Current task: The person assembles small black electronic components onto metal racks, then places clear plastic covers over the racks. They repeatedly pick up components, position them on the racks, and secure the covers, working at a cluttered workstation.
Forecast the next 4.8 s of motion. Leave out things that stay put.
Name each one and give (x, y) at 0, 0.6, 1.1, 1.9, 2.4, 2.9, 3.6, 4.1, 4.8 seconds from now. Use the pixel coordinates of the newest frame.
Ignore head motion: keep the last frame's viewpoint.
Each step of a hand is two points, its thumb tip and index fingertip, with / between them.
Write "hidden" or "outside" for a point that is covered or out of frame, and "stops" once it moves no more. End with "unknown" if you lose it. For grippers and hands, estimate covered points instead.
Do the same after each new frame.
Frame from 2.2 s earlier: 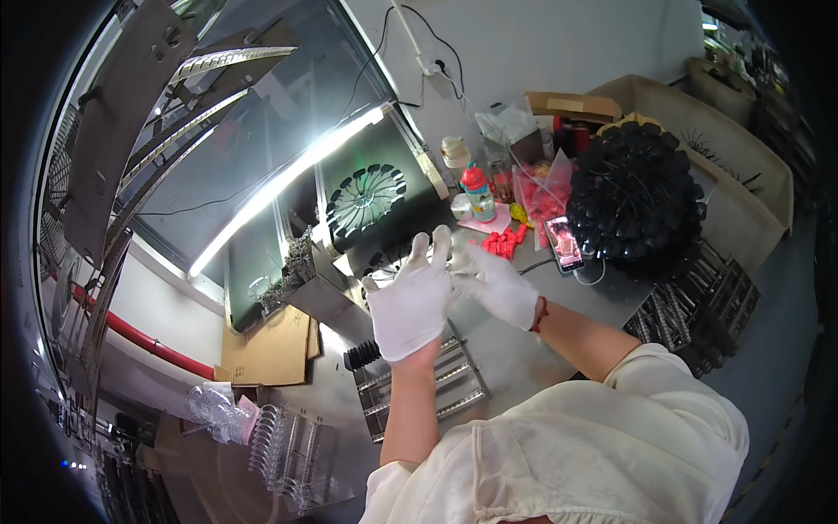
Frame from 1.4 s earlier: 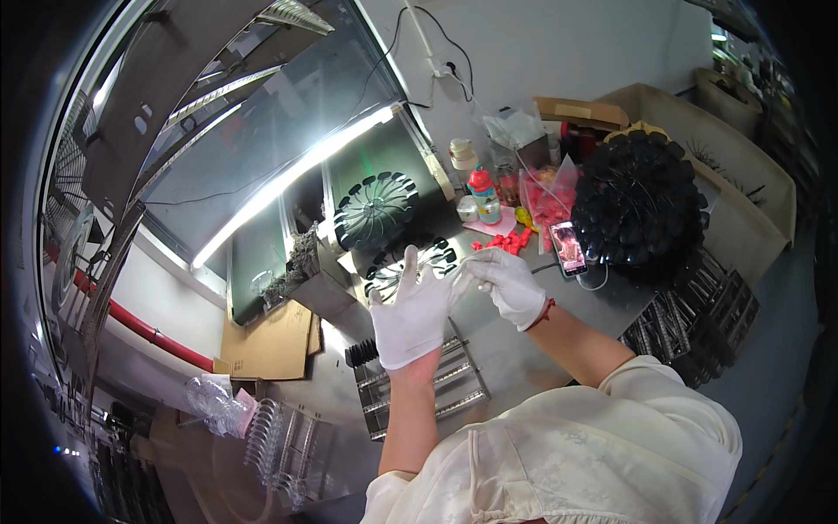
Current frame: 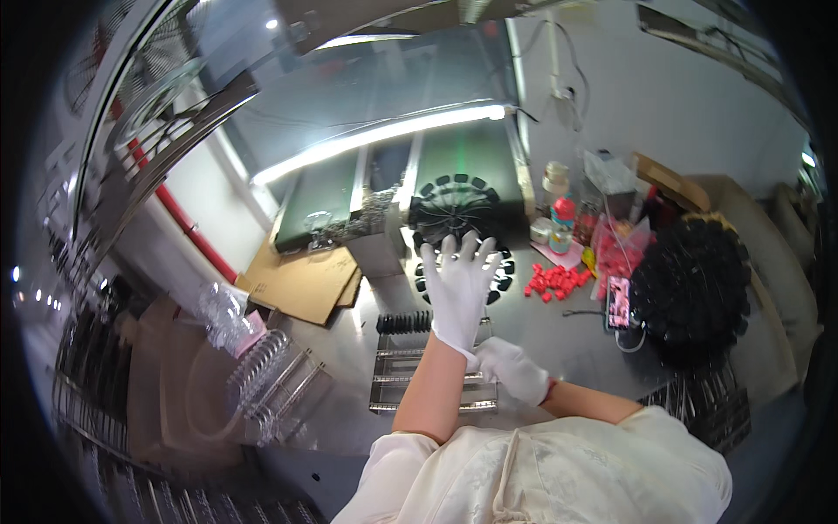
black spoked wheel of lenses: (454, 210) (454, 210) (454, 210) (463, 189) (380, 275) (321, 265) (352, 284) (406, 308) (419, 292)
black spoked wheel of lenses: (466, 271) (466, 271) (466, 271) (466, 271) (466, 271) (460, 280) (371, 295) (410, 308) (408, 294)
left hand: (418, 252)/(462, 229) (410, 386)/(516, 367) (391, 407)/(450, 340) (388, 351)/(391, 345) (380, 290)/(379, 272) (330, 294)/(309, 242) (347, 305)/(349, 271) (424, 345)/(445, 299) (412, 294)/(412, 265)
right hand: (474, 367)/(476, 363) (462, 350)/(443, 353) (360, 373)/(359, 372) (468, 215)/(470, 220) (429, 306)/(427, 293) (455, 276)/(461, 275) (405, 285)/(395, 278) (425, 308)/(426, 312) (695, 256)/(698, 256)

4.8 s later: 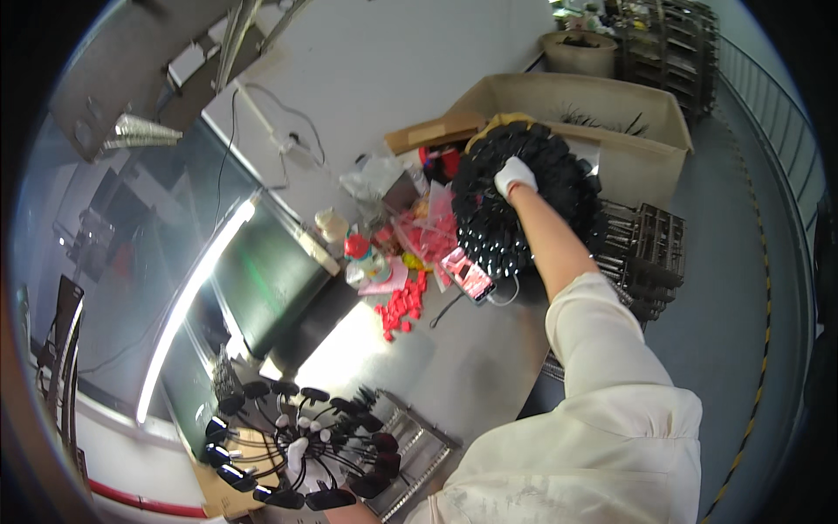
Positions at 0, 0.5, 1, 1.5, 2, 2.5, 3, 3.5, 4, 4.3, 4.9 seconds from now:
black spoked wheel of lenses: (301, 441) (292, 442) (275, 478) outside outside outside outside outside outside outside outside
black spoked wheel of lenses: (301, 441) (298, 442) (313, 436) (292, 488) (294, 509) (284, 514) outside (303, 517) (317, 522) (303, 506) (307, 491)
black spoked wheel of lenses: (513, 181) (459, 142) (309, 431) (290, 489) (290, 515) (282, 518) outside (300, 523) outside (301, 510) (304, 496)
stack of black lenses: hidden hidden hidden hidden hidden (247, 410) (264, 430) (282, 448) (260, 465) (326, 464) (331, 465)
left hand: (302, 441)/(281, 419) (303, 447)/(285, 421) (332, 453)/(321, 419) (308, 508)/(293, 476) outside/(277, 508) outside/(278, 505) outside/(275, 507) outside/(291, 496) (289, 511)/(310, 510) (319, 523)/(273, 491) (333, 510)/(296, 471)
right hand: (502, 172)/(506, 169) (471, 137)/(470, 145) (321, 420)/(320, 428) (288, 478)/(294, 482) (279, 444)/(246, 437) (290, 426)/(260, 434) (364, 453)/(349, 469) (289, 451)/(277, 457) (273, 462)/(257, 474) (368, 464)/(362, 469) (346, 462)/(335, 464)

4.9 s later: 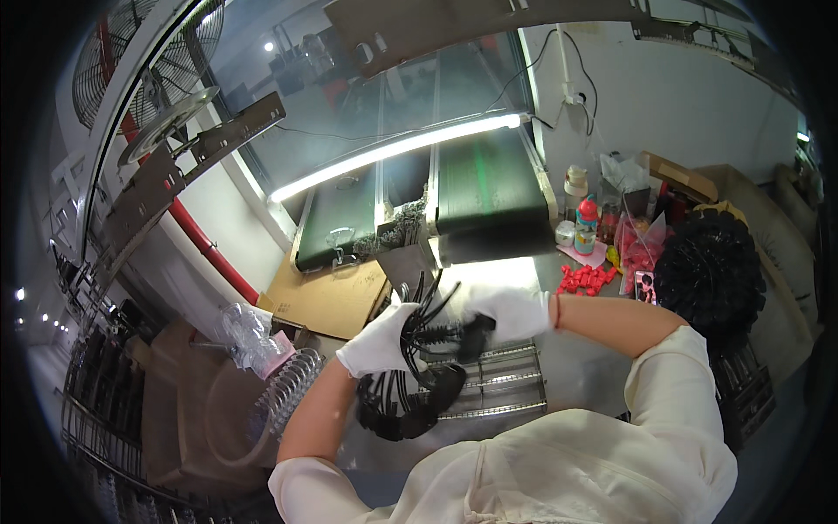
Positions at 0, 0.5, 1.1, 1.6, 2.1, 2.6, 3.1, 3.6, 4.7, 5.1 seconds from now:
black spoked wheel of lenses: (411, 343) (429, 366) (410, 299) (508, 316) (516, 319) (576, 294) (522, 281) (521, 293) (538, 324) (542, 318)
black spoked wheel of lenses: (411, 343) (429, 366) (410, 299) (508, 316) (516, 319) (576, 294) (522, 281) (521, 293) (538, 324) (542, 318)
black spoked wheel of lenses: (411, 343) (429, 366) (410, 299) (508, 316) (516, 319) (576, 294) (522, 281) (521, 293) (538, 324) (542, 318)
stack of black lenses: (474, 334) hidden hidden (481, 315) (461, 333) (505, 341) (516, 350) (513, 357) (521, 378) (545, 399)
left hand: (428, 371)/(431, 318) (435, 392)/(459, 363) (376, 342)/(379, 304) (445, 340)/(448, 286) (441, 320)/(453, 290) (460, 301)/(463, 277) (459, 285)/(455, 261) (494, 305)/(468, 252) (532, 323)/(565, 277) (533, 326)/(568, 304)
right hand: (489, 341)/(476, 336) (460, 331)/(436, 316) (595, 347)/(600, 333) (471, 330)/(475, 297) (469, 345)/(462, 327) (489, 345)/(481, 336) (497, 354)/(491, 341) (497, 361)/(489, 355) (517, 390)/(500, 377) (540, 387)/(520, 386)

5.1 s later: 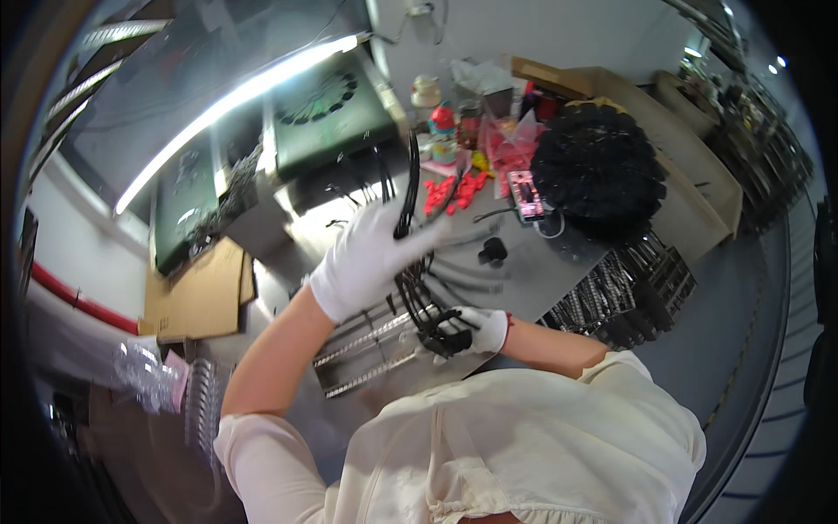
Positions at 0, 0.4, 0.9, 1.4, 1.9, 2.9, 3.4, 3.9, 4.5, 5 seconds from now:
black spoked wheel of lenses: (411, 255) (377, 180) (665, 49) hidden hidden hidden hidden hidden hidden hidden
black spoked wheel of lenses: (411, 255) (377, 180) (665, 49) hidden hidden hidden hidden hidden hidden hidden
black spoked wheel of lenses: (411, 255) (377, 180) (665, 49) hidden hidden hidden hidden hidden hidden hidden
stack of black lenses: (448, 334) (502, 321) (528, 299) (414, 337) (308, 363) (250, 375) (250, 372) (231, 364) (297, 337) (306, 282)
left hand: (404, 264)/(439, 230) (380, 230)/(361, 194) (520, 132)/(515, 143) (413, 387)/(416, 375) (389, 388)/(403, 381) (334, 377)/(341, 366) (333, 378)/(341, 367) (315, 380)/(324, 372) (390, 364)/(400, 361) (329, 344)/(306, 310)
right hand: (437, 322)/(415, 328) (443, 344)/(432, 324) (463, 290)/(458, 293) (394, 393)/(376, 374) (377, 381)/(350, 357) (320, 341)/(303, 325) (334, 338)/(312, 327) (373, 322)/(348, 296) (377, 373)/(350, 343) (378, 291)/(363, 267)

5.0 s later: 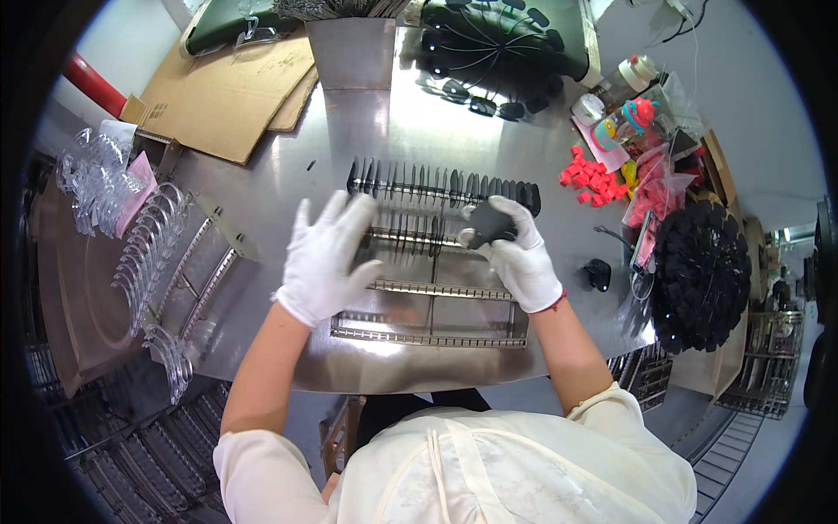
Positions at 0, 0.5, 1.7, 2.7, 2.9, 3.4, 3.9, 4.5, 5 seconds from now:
slotted metal rack: (436, 258) (436, 258) (438, 255) (444, 244) (450, 256) (456, 279) (469, 293) (470, 284) (468, 277)
stack of black lenses: (491, 224) (465, 236) (541, 256) stops
thin metal rod: hidden hidden hidden hidden (121, 57) (263, 220) (269, 215) (323, 220) (357, 227)
left hand: (373, 265)/(370, 201) (336, 279)/(318, 229) (458, 285)/(480, 236) outside (100, 58)/(116, 42) (226, 208)/(240, 208) (263, 202)/(276, 207) (305, 202)/(319, 215) (341, 205)/(351, 216)
right hand: (491, 248)/(489, 202) (461, 264)/(452, 236) (504, 278)/(525, 221) (451, 320)/(479, 322) (446, 334)/(475, 337) (462, 359)/(481, 359) (486, 368)/(514, 372) (475, 354)/(506, 359) (472, 355)/(502, 356)

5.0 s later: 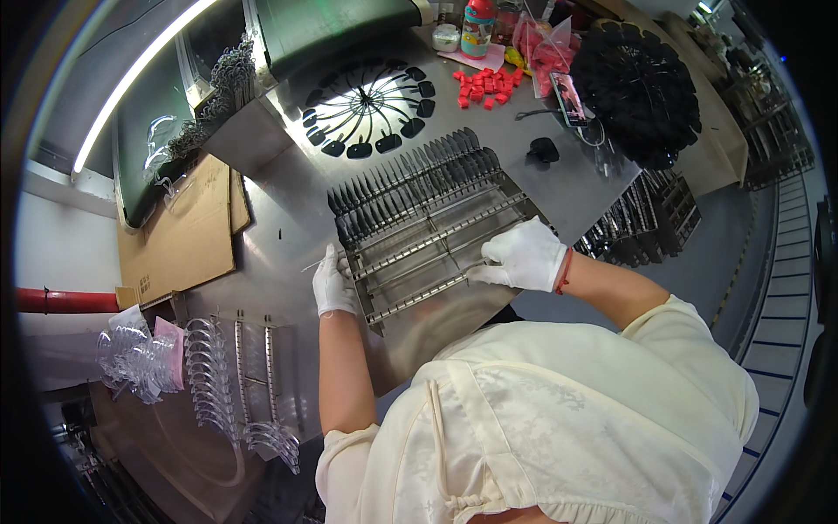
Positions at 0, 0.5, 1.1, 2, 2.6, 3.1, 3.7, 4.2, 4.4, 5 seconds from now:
black spoked wheel of lenses: (368, 105) (368, 105) (368, 105) (368, 105) (383, 113) (413, 167) stops
slotted metal rack: (431, 225) (424, 220) (408, 218) (413, 213) (406, 218) stops
thin metal rod: (343, 253) (359, 240) hidden hidden hidden hidden hidden hidden hidden hidden
left hand: (320, 246)/(333, 249) (328, 248)/(337, 246) (318, 249)/(324, 243) (343, 268)/(333, 256) (348, 319)/(334, 313) (385, 331)/(380, 317) (227, 393)/(211, 374) (173, 398)/(159, 377) (194, 379)/(179, 352) (199, 395)/(185, 357)
right hand: (475, 277)/(503, 264) (463, 279)/(489, 266) (457, 244)/(460, 222) (414, 97)/(410, 97) (419, 106)/(418, 100) (296, 298)/(287, 297) (174, 327)/(182, 353) (162, 256)/(142, 304) (211, 363)/(169, 327) (138, 270)/(121, 316)

